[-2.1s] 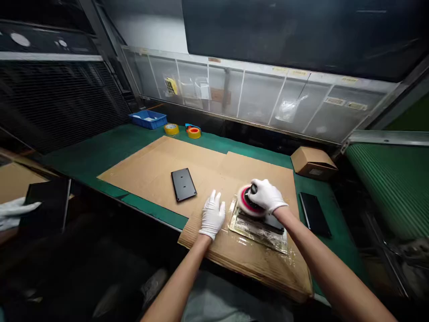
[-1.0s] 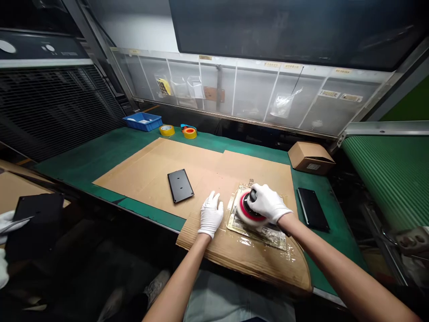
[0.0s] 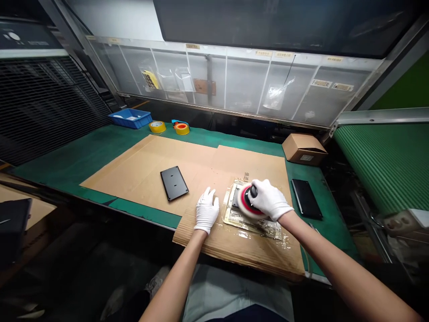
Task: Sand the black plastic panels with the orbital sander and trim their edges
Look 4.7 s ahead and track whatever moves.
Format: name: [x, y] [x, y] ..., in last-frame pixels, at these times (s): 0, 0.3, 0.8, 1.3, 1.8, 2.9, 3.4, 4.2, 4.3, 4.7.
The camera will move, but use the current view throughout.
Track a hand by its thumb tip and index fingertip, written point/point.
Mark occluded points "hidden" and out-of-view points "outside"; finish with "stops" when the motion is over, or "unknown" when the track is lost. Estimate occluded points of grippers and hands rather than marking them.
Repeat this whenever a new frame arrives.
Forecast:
orbital sander with red and white pad: [250, 200] [248, 203] [261, 199] [257, 209] [269, 209] [256, 188] [254, 189] [238, 198] [239, 199] [249, 195]
right hand: [251, 191]/[254, 189] [250, 194]/[252, 190] [262, 195]/[264, 192] [259, 201]/[258, 194] [272, 205]/[272, 199] [255, 185]/[253, 176] [253, 182]/[251, 174] [238, 192]/[238, 185] [239, 192]/[239, 187] [250, 192]/[250, 189]

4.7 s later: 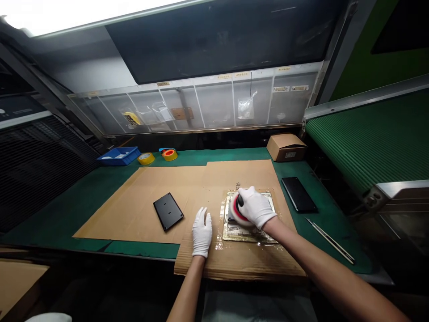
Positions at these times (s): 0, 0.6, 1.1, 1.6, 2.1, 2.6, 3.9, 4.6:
orbital sander with red and white pad: [241, 207] [248, 220] [255, 207] [236, 201] [264, 203] [236, 212] [233, 226] [252, 226]
right hand: [241, 205]/[242, 201] [250, 213]/[247, 206] [256, 205]/[257, 201] [232, 196]/[232, 189] [262, 196]/[261, 191] [233, 206]/[233, 201] [235, 217]/[232, 210] [254, 217]/[249, 208]

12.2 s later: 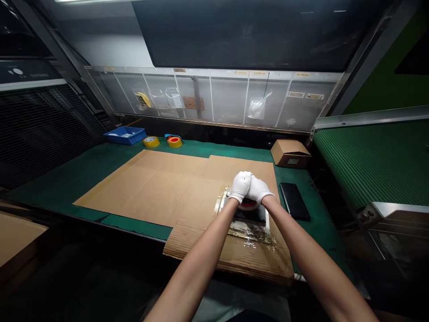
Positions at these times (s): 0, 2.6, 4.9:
orbital sander with red and white pad: [248, 201] [242, 208] [259, 189]
black plastic panel: [245, 214] [245, 214] [150, 205]
left hand: [249, 170]/[254, 176] [236, 182]/[241, 180] [133, 204]/[154, 196]
right hand: [241, 188]/[244, 180] [237, 196]/[239, 186] unknown

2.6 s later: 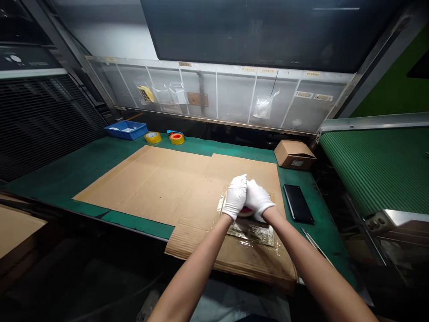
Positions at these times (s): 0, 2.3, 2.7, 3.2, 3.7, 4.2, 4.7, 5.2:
orbital sander with red and white pad: [245, 208] [264, 190] stops
black plastic panel: [250, 220] [153, 203] [156, 196] [163, 196] [162, 194] [165, 199] stops
black plastic panel: hidden hidden hidden hidden [260, 236] [237, 247] [232, 263] [240, 214]
left hand: [242, 182]/[247, 180] [136, 202]/[158, 194] [137, 196]/[162, 186] [146, 195]/[170, 186] [155, 194]/[161, 191] [246, 268]/[258, 249] [214, 255]/[263, 263] [226, 205]/[255, 205]

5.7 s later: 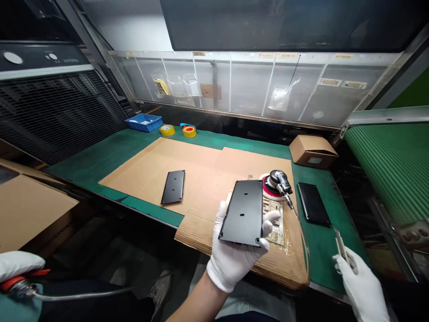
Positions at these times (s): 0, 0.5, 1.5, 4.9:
black plastic panel: [243, 213] [242, 233] [243, 268] [253, 249]
utility knife: [343, 249] [287, 240] hidden [330, 258]
left hand: [228, 204]/[262, 206] [239, 254]/[246, 244] [246, 244]/[249, 233] unknown
right hand: [336, 254]/[336, 248] [283, 251]/[281, 233] unknown

